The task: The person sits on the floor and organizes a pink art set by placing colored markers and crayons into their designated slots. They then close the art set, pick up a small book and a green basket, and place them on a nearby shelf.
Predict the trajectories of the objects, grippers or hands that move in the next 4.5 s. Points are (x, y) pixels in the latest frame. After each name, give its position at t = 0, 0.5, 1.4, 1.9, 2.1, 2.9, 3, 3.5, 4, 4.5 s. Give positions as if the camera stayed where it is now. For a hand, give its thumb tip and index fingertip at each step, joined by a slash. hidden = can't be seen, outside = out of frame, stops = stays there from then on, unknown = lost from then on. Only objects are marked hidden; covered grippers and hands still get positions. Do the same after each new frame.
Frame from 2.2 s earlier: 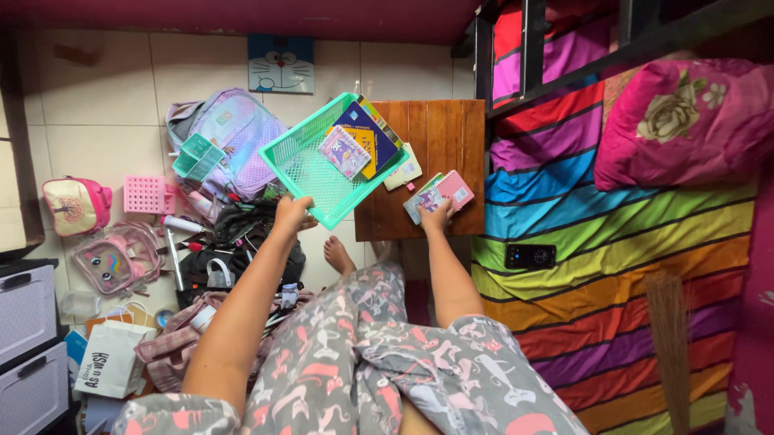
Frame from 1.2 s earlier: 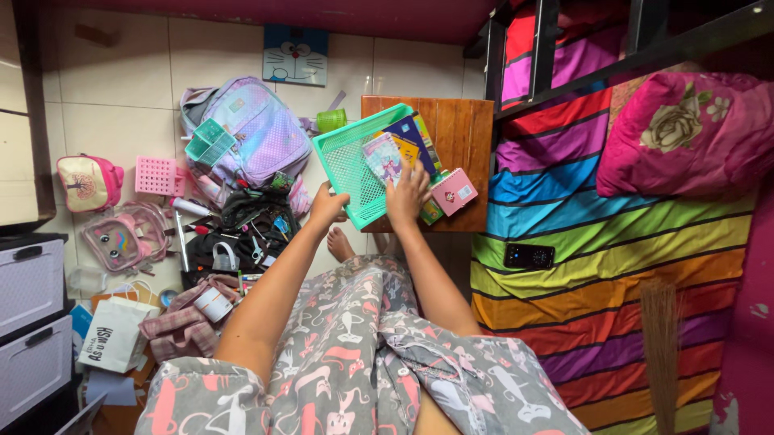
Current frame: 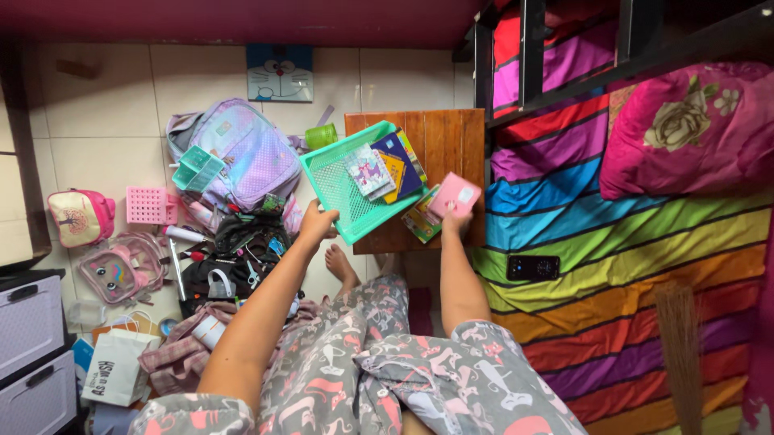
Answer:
green plastic basket: (360, 181) (375, 179) (351, 186) (349, 184) (333, 191) (304, 197) (305, 196) (298, 234) (282, 330) (270, 402)
pink diary: (455, 197) (385, 171) (360, 177) (368, 163) (361, 166) (314, 160) (312, 159) hidden hidden hidden
green and yellow dictionary: (423, 217) (423, 217) (442, 177) (344, 183) (337, 185) (294, 189) (293, 193) (275, 262) hidden hidden
cream notebook: (404, 172) (404, 172) (404, 172) (403, 166) (402, 164) (406, 166) (408, 146) (298, 170) (279, 306) (267, 369)
left hand: (336, 216)/(324, 199) (348, 211)/(335, 193) (330, 220)/(319, 205) (329, 221)/(316, 204) (317, 226)/(311, 215) (305, 234)/(298, 226) (307, 235)/(294, 228) (303, 282)/(291, 270) (300, 370)/(289, 361) (304, 415)/(299, 409)
right hand: (453, 198)/(462, 200) (399, 178)/(406, 173) (445, 188)/(455, 186) (369, 186)/(375, 170) (394, 176)/(403, 166) (405, 157)/(415, 149) (410, 141)/(421, 131) (305, 179)/(295, 157) (265, 335)/(240, 325) (253, 390)/(238, 383)

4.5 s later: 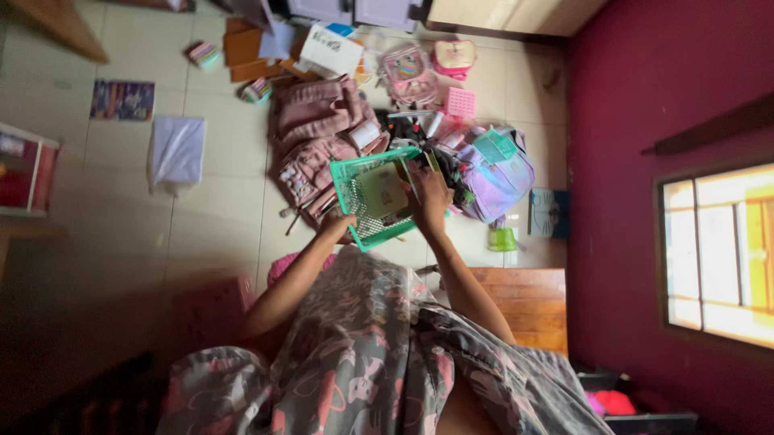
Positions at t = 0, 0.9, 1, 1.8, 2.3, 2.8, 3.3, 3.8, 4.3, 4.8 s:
green plastic basket: (381, 198) (257, 223) (227, 232) (21, 276) outside outside outside outside outside outside
cream notebook: (383, 193) (256, 224) (228, 232) (22, 285) outside outside outside outside outside outside
left hand: (353, 222)/(352, 217) (244, 267)/(247, 268) (218, 278)/(224, 279) (28, 327)/(34, 326) outside outside outside outside outside outside
right hand: (408, 191)/(415, 180) (304, 186)/(296, 199) (269, 196)/(263, 205) (49, 236)/(37, 227) outside outside outside outside outside outside

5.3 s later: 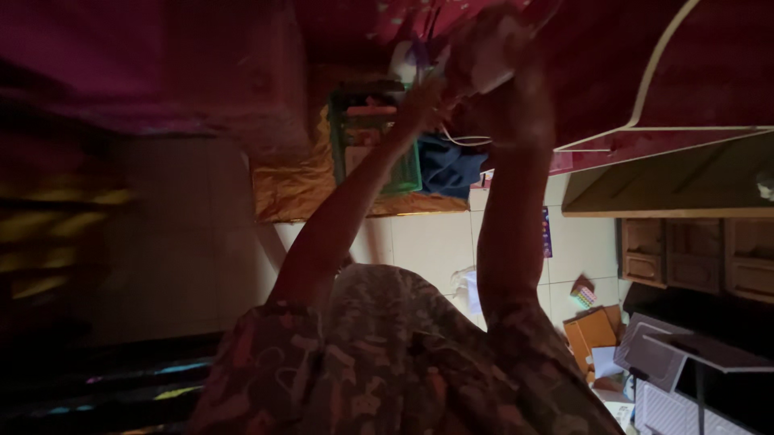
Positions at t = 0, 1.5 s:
left hand: (451, 97)/(461, 89) (481, 225)/(492, 205)
right hand: (517, 42)/(480, 43) (483, 221)/(480, 212)

